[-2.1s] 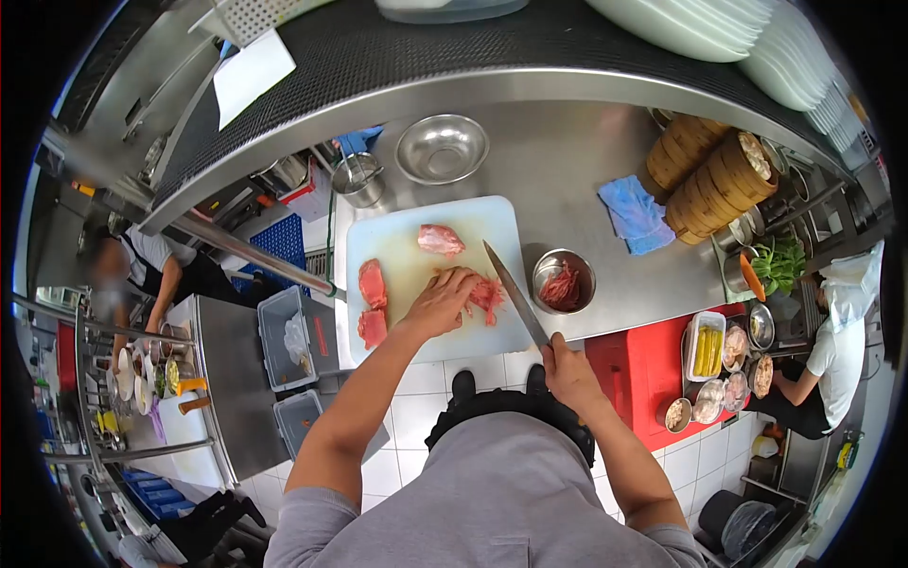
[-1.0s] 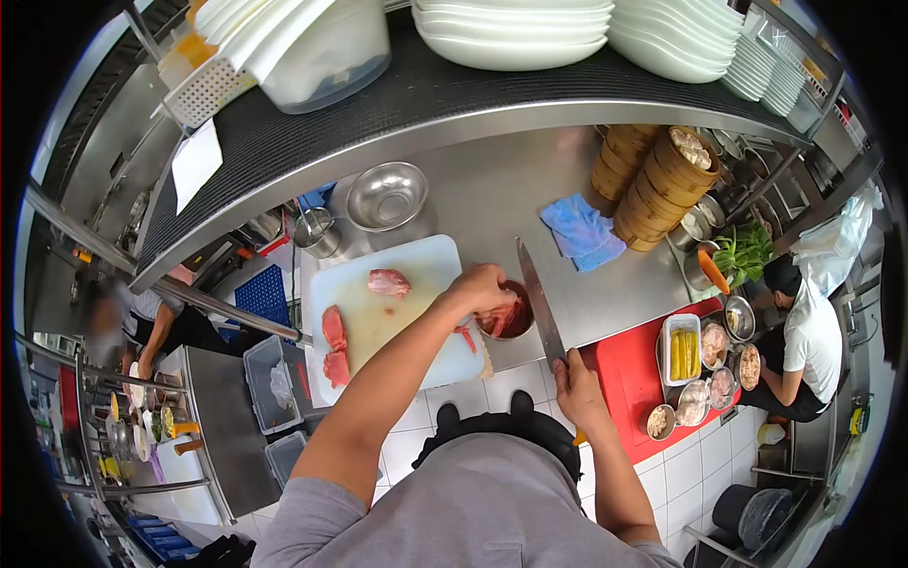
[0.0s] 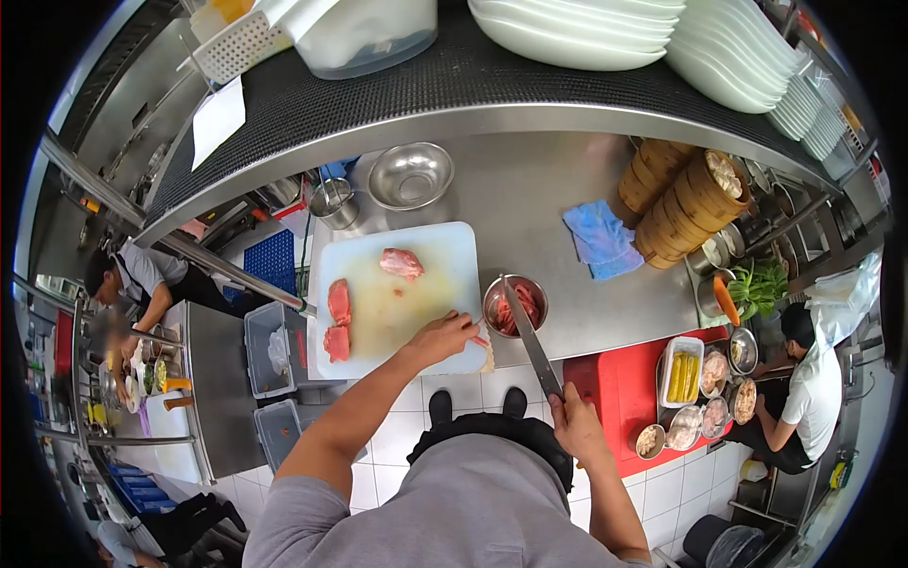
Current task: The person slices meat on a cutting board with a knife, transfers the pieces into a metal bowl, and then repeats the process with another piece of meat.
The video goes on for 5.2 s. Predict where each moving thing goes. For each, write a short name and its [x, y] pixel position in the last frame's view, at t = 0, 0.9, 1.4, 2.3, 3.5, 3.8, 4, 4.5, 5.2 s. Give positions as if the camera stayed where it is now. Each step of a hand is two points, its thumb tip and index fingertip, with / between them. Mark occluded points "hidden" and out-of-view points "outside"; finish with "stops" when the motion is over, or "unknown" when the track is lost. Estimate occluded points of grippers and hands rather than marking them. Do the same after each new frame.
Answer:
kitchen knife with yellow handle: [536, 354] [516, 353] [455, 369] [454, 347] [542, 341] [533, 341] [489, 344] [427, 346] [411, 325]
long slab of red meat: [339, 300] [341, 301] [343, 302] [404, 341] [419, 353] [419, 353] [419, 353] [408, 346] [409, 342]
left hand: [459, 339]/[467, 333] [356, 286]/[354, 282] [343, 294]/[329, 300] [408, 361]/[397, 348] [512, 329]/[536, 328] [521, 313]/[529, 303] [450, 267]/[449, 259] [412, 353]/[409, 340] [413, 351]/[409, 339]
right hand: [554, 398]/[563, 401] [535, 393]/[544, 396] [478, 396]/[490, 391] [477, 382]/[486, 378] [554, 374]/[571, 369] [541, 367]/[559, 365] [505, 381]/[518, 381] [459, 378]/[464, 372] [444, 356]/[445, 349]

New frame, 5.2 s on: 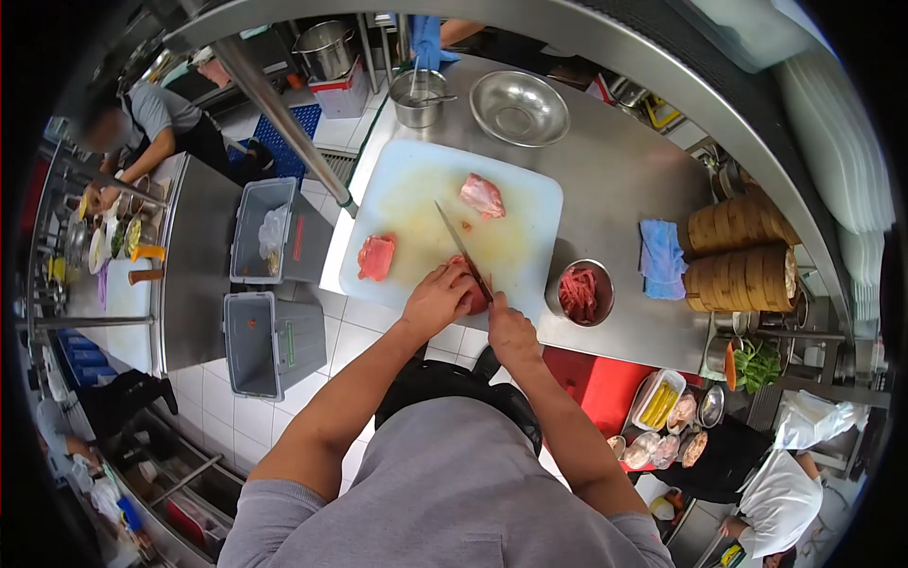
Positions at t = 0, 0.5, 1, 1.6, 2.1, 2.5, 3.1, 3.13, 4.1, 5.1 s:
kitchen knife with yellow handle: [472, 268] [478, 289] [500, 270] [482, 301] [475, 282] [488, 308] [484, 302] [484, 304] [465, 276] [475, 298]
left hand: [467, 299]/[469, 285] [466, 301]/[468, 284] [467, 299]/[467, 284] [466, 303]/[464, 283] [463, 300]/[465, 283] [462, 297]/[463, 282] [462, 300]/[465, 282] [462, 300]/[464, 283] [458, 304]/[460, 290] [455, 308]/[453, 302]
right hand: [499, 316]/[500, 308] [502, 340]/[504, 333] [517, 308]/[520, 298] [501, 348]/[506, 339] [499, 327]/[507, 321] [510, 353]/[515, 346] [505, 347]/[513, 341] [503, 346]/[511, 340] [486, 311]/[497, 308] [503, 339]/[512, 335]

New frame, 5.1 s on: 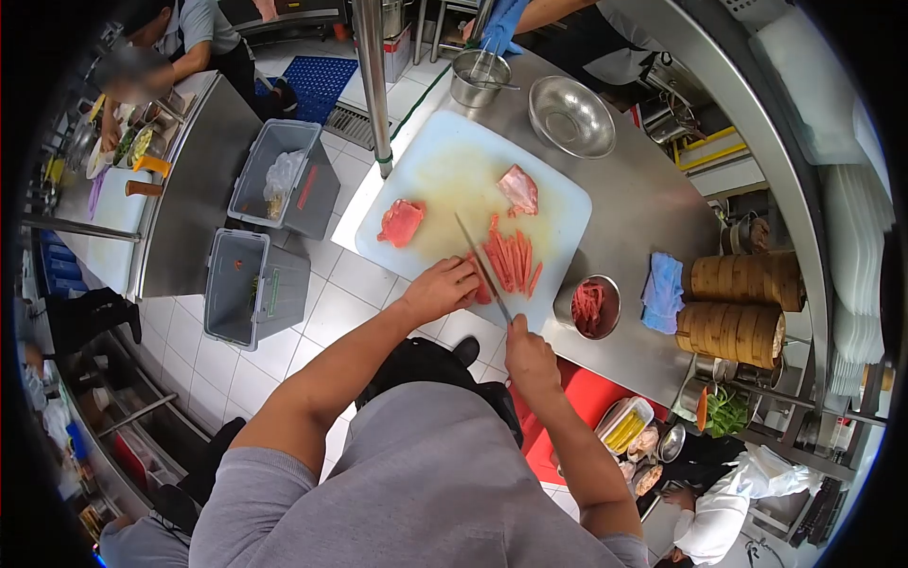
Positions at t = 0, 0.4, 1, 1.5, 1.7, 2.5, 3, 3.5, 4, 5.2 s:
kitchen knife with yellow handle: [492, 287] [481, 269] [476, 260] [483, 285] [488, 300] [499, 267] [488, 268] [499, 292] [492, 257] [546, 358]
long slab of red meat: [501, 267] [505, 264] [507, 263] [505, 264] [505, 264] [520, 263] [519, 262] [521, 261] [524, 261] [530, 264]
left hand: [470, 293]/[471, 286] [469, 297]/[474, 285] [469, 296]/[472, 288] [469, 295]/[473, 286] [469, 296]/[474, 286] [474, 279]/[479, 272] [477, 278]/[478, 272] [475, 280]/[477, 274] [472, 280]/[481, 272] [514, 295]/[523, 261]
right hand: [512, 334]/[521, 331] [498, 306]/[505, 302] [492, 299]/[500, 297] [496, 332]/[506, 331] [500, 345]/[509, 342] [510, 311]/[517, 308] [500, 315]/[504, 309] [512, 332]/[520, 331] [504, 299]/[511, 299] [549, 408]/[570, 401]

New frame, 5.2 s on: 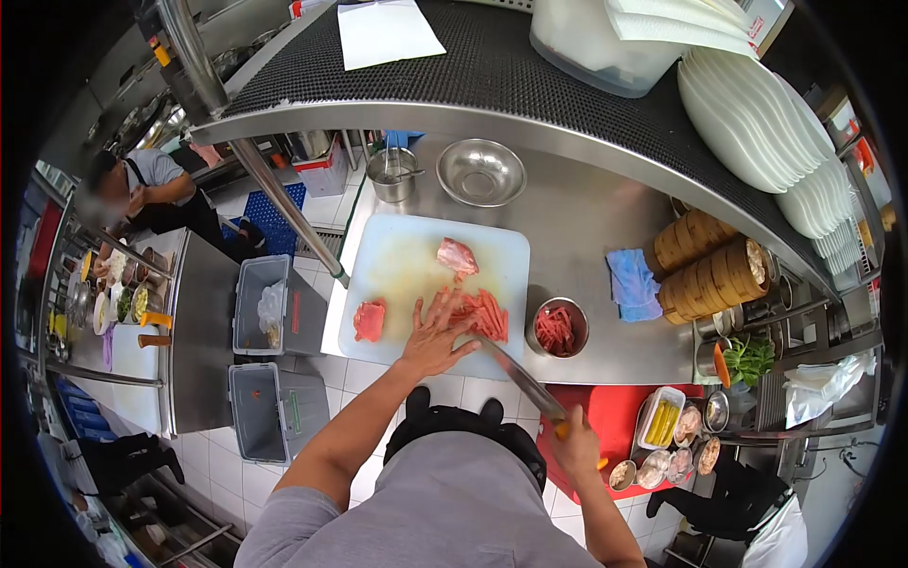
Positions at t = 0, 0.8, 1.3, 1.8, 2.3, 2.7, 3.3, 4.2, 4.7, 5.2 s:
kitchen knife with yellow handle: [532, 389] [478, 371] [566, 377] [594, 373] [601, 354] [615, 382] [564, 365] [508, 364] stops
long slab of red meat: [482, 315] [465, 315] [569, 319] [572, 329] [566, 334] [567, 337] hidden hidden hidden hidden
left hand: [477, 347]/[477, 316] [483, 318]/[454, 286] [571, 315]/[575, 295] [563, 332]/[580, 318] [560, 325]/[568, 319] [566, 336]/[574, 327] [465, 274]/[461, 269] [440, 349]/[444, 345] [571, 342]/[579, 333] [370, 322]/[356, 302]
right hand: [552, 431]/[568, 417] [484, 386]/[488, 388] [566, 404]/[564, 412] [593, 411]/[595, 415] [600, 386]/[600, 395] [609, 417]/[609, 425] [568, 404]/[570, 413] [517, 392]/[522, 394] [521, 400]/[527, 396] [522, 402]/[528, 400]

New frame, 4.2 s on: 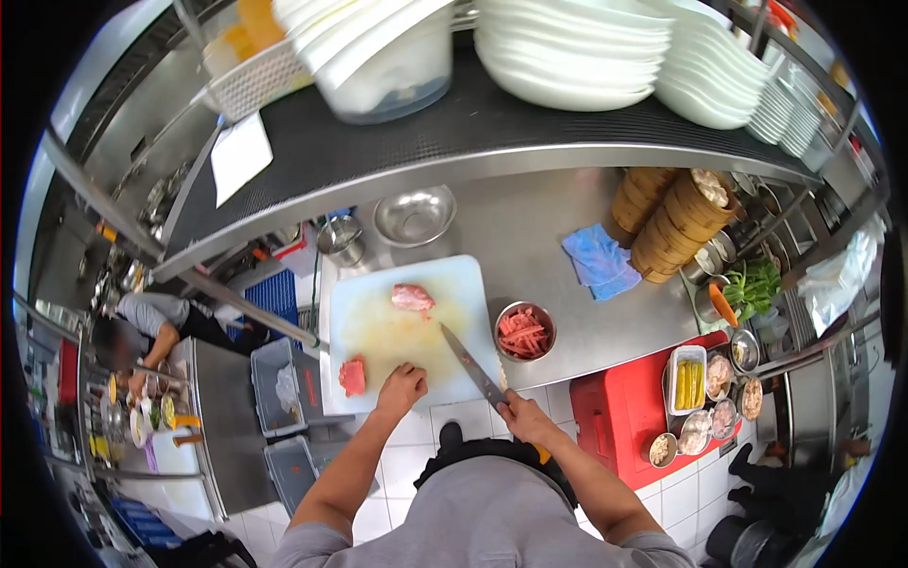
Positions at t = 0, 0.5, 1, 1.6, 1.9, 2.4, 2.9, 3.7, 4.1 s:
kitchen knife with yellow handle: [484, 381] [490, 388] [487, 383] [487, 375] [490, 379] [468, 379] [469, 380] [466, 383] [450, 375]
short slab of red meat: [352, 376] [352, 376] [352, 376] [408, 349] [425, 363] [431, 361] [431, 362] [427, 372] [429, 374]
left hand: [420, 385]/[422, 380] [537, 342]/[543, 331] [354, 378]/[339, 364] [418, 350]/[401, 347] [433, 383]/[426, 373] [434, 370]/[421, 357] [434, 370]/[431, 362] [429, 372]/[426, 363] [432, 384]/[428, 370]
right hand: [499, 405]/[508, 405] [509, 411]/[516, 406] [505, 413]/[514, 409] [502, 406]/[512, 400] [507, 409]/[516, 403] [494, 409]/[498, 398] [492, 412]/[496, 403] [491, 411]/[498, 403] [482, 404]/[484, 396]

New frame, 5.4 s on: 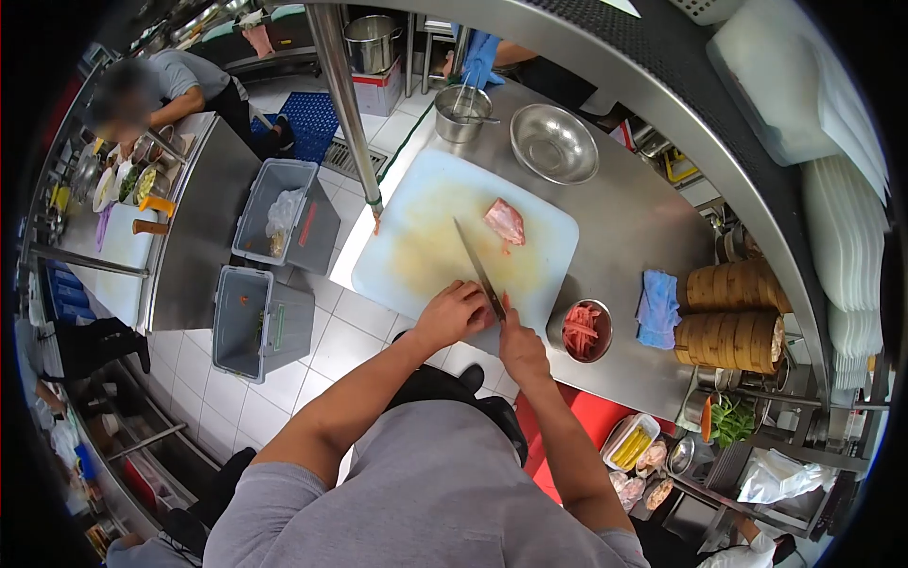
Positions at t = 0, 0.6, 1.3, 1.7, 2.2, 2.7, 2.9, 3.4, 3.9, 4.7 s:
kitchen knife with yellow handle: [487, 285] [499, 329] [494, 324] [491, 309] [485, 298] [498, 336] [484, 310] [489, 320] [482, 300] [478, 295]
right hand: [507, 332]/[511, 306] [513, 374]/[518, 362] [505, 365]/[512, 355] [513, 357]/[517, 343] [500, 337]/[509, 332] [515, 382]/[522, 374] [499, 358]/[507, 352] [505, 365]/[513, 359] [503, 344]/[509, 336] [500, 337]/[503, 332]

